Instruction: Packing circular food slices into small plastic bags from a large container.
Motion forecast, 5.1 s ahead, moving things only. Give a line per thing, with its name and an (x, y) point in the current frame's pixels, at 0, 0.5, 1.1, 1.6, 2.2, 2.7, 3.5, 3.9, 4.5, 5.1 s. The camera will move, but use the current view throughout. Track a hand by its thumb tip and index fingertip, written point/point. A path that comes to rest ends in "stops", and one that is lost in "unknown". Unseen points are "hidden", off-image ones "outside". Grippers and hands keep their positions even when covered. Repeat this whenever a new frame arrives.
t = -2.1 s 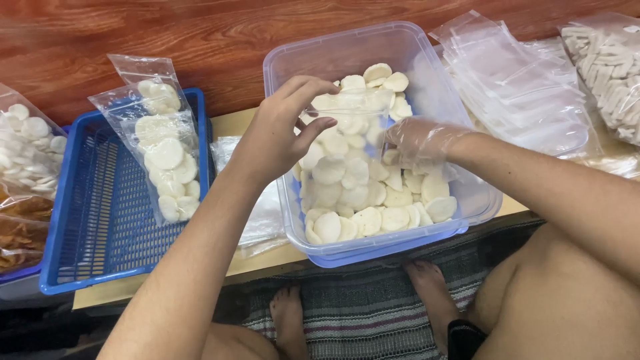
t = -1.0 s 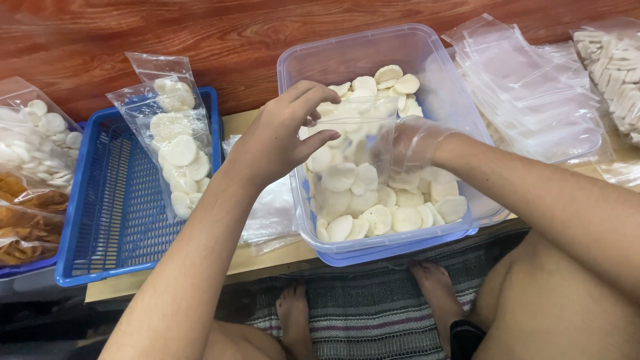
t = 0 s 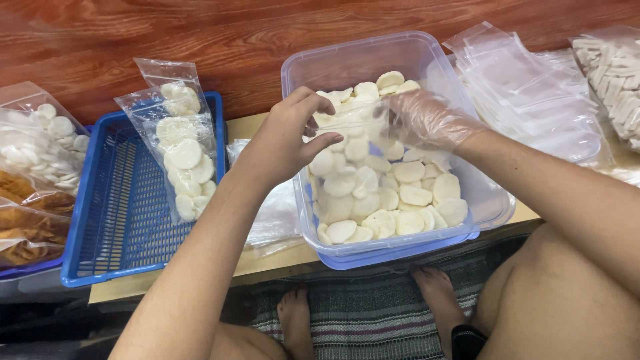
round white food slice: hidden (366, 94) (363, 157) (352, 152) (329, 155) (341, 159) (347, 162) (349, 162) (349, 164) (351, 168)
round white food slice: hidden hidden hidden hidden hidden (393, 150) (379, 74) (365, 115) (373, 143) (379, 150)
left hand: (334, 139)/(330, 116) (343, 134)/(343, 133) (344, 134)/(347, 125) (334, 122)/(334, 122) (333, 122)/(334, 119) (331, 123)/(334, 119) (346, 129)/(344, 126) (350, 132)/(346, 129) (346, 130)/(346, 129) (357, 131)/(350, 84)
right hand: (384, 138)/(378, 120) (378, 98)/(371, 75) (349, 132)/(353, 95) (363, 172)/(349, 142) (353, 164)/(345, 155) (420, 171)/(402, 150) (387, 85)/(378, 49) (371, 104)/(366, 100) (350, 136)/(362, 128) (367, 149)/(356, 138)

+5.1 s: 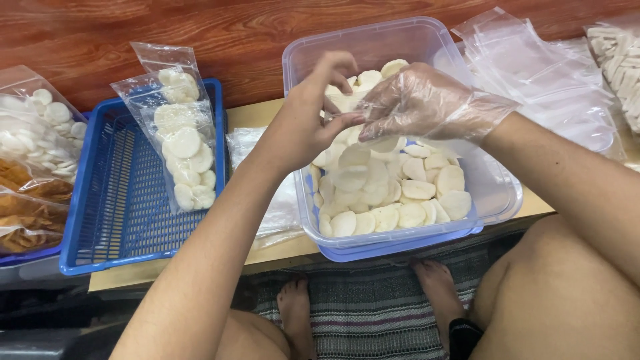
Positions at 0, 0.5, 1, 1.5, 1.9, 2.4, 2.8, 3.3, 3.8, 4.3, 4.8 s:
clear zip bag of white slices: (360, 158) (369, 135) (377, 137) (375, 136) (377, 131) (379, 123) (374, 119) (364, 150) (361, 151) (353, 150) (352, 151)
round white food slice: (354, 158) (361, 139) (370, 143) (362, 138) (363, 138) (359, 132) (353, 130) (344, 161) (342, 162) stops
round white food slice: (383, 140) (393, 120) (402, 126) (394, 126) (394, 134) (391, 132) (383, 134) (374, 161) (370, 160) (363, 159) (363, 160)
left hand: (361, 120)/(354, 69) (375, 152)/(368, 130) (378, 152)/(376, 150) (379, 146)/(382, 142) (374, 152)/(375, 149) (371, 155)/(367, 129) (363, 152)/(359, 121) (354, 104)/(352, 83) (349, 109)/(346, 86) (342, 113)/(334, 96) (343, 112)/(336, 100)
right hand: (370, 139)/(360, 128) (384, 109)/(403, 35) (380, 100)/(382, 89) (376, 112)/(376, 91) (372, 105)/(375, 89) (379, 115)/(379, 103) (372, 124)/(372, 106) (364, 162)/(357, 139) (361, 161)/(353, 137) (416, 157)/(399, 131) (418, 166)/(396, 151)

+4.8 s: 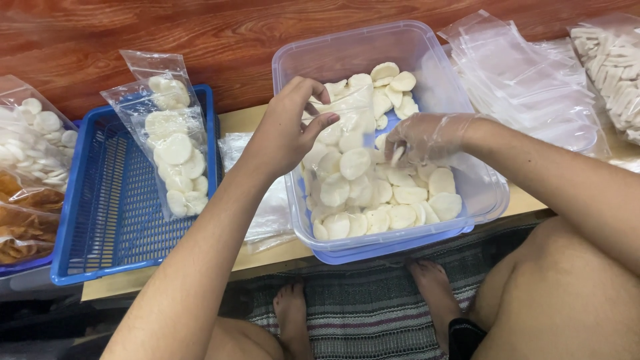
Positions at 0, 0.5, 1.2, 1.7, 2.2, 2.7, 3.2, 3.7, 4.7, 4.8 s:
round white food slice: hidden hidden hidden hidden (356, 70) (344, 106) (348, 138) (349, 142) hidden hidden
left hand: (334, 116)/(327, 104) (333, 117)/(326, 103) (335, 118)/(329, 106) (343, 121)/(332, 110) (349, 129)/(337, 108) (345, 127)/(338, 105) (340, 124)/(327, 103) stops
right hand: (410, 167)/(388, 153) (415, 189)/(394, 162) (397, 179)/(378, 156) (393, 110)/(375, 103) (376, 66)/(368, 67) (361, 96)/(361, 113) (383, 84)/(378, 73) (405, 186)/(395, 149) (386, 127)/(389, 126) (390, 76)/(385, 58)

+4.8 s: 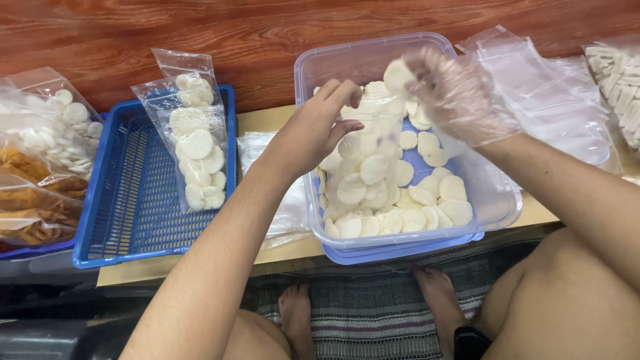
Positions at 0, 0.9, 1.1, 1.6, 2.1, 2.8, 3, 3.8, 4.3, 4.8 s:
clear zip bag of white slices: (365, 156) (366, 159) (367, 159) (366, 160) (369, 133) (374, 137) (372, 138) (380, 134) (369, 138) (361, 161)
round white food slice: (374, 169) (375, 171) (377, 170) (377, 172) (380, 152) (387, 150) (385, 152) (393, 143) (384, 149) (372, 178)
round white food slice: (400, 77) (373, 96) (380, 104) (377, 143) (387, 119) (387, 112) (384, 115) (391, 106) (387, 115) hidden
left hand: (358, 126)/(356, 106) (358, 127)/(360, 107) (361, 127)/(362, 108) (361, 127)/(362, 109) (363, 124)/(350, 155) (369, 170)/(369, 145) (362, 176)/(363, 134) (373, 189)/(343, 74) (378, 164)/(346, 91) (361, 117)/(352, 109)
right hand: (411, 84)/(407, 67) (398, 105)/(363, 74) (387, 100)/(369, 87) (381, 142)/(363, 92) (399, 105)/(389, 64) (396, 99)/(390, 78) (392, 101)/(384, 88) (402, 88)/(404, 68) (412, 71)/(390, 98) (405, 140)/(372, 127)

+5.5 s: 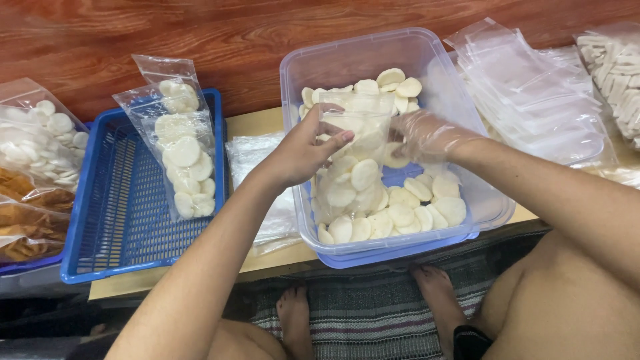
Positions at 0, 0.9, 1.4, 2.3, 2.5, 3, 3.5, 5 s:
clear zip bag of white slices: (351, 160) (358, 159) (361, 145) (358, 127) (354, 132) (354, 139) (351, 141) (355, 153)
round white food slice: (365, 174) (370, 178) (384, 161) (382, 146) (378, 148) (374, 160) (365, 159) (370, 166)
round white food slice: (396, 154) (367, 136) hidden hidden hidden hidden hidden hidden
left hand: (348, 132)/(340, 112) (361, 160)/(352, 117) (362, 139)/(364, 125) (338, 102)/(353, 104) (333, 101)/(354, 100) (351, 111)/(359, 94) (357, 114)/(357, 97) (341, 111)/(352, 107)
right hand: (398, 156)/(390, 137) (373, 81)/(362, 68) (377, 116)/(381, 104) (380, 104)/(381, 107) (376, 107)/(376, 112) (373, 113)/(369, 121) (349, 139)/(352, 118) (355, 124)/(358, 111)

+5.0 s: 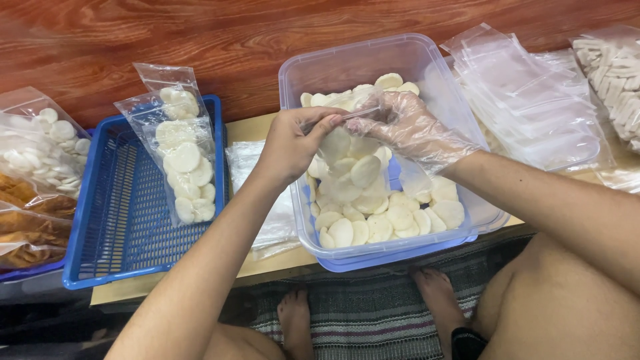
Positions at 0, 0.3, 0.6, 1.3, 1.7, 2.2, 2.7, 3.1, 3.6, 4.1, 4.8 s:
clear zip bag of white slices: (351, 158) (353, 159) (355, 158) (355, 162) (360, 166) (356, 146) (344, 123) (314, 118) (189, 140) (181, 186) (183, 185)
round white food slice: (366, 171) (370, 172) (371, 170) (370, 178) (376, 180) (372, 163) (353, 142) (323, 139) (210, 155) hidden hidden
left hand: (337, 116)/(348, 113) (340, 116)/(342, 110) (318, 123)/(320, 119) (328, 127)/(328, 126) (347, 133)/(344, 125) (356, 147)/(334, 105) (350, 169)/(334, 144) (320, 165)/(305, 127) (221, 165)/(180, 140) (207, 202)/(150, 181) (192, 211)/(142, 160)
right hand: (351, 129)/(354, 116) (355, 128)/(360, 120) (361, 121)/(363, 116) (366, 125)/(368, 124) (358, 131)/(359, 125) (361, 110)/(368, 100) (353, 118)/(353, 94) (331, 120)/(334, 109) (237, 160)/(231, 98) (228, 181)/(201, 152) (263, 186)/(237, 144)

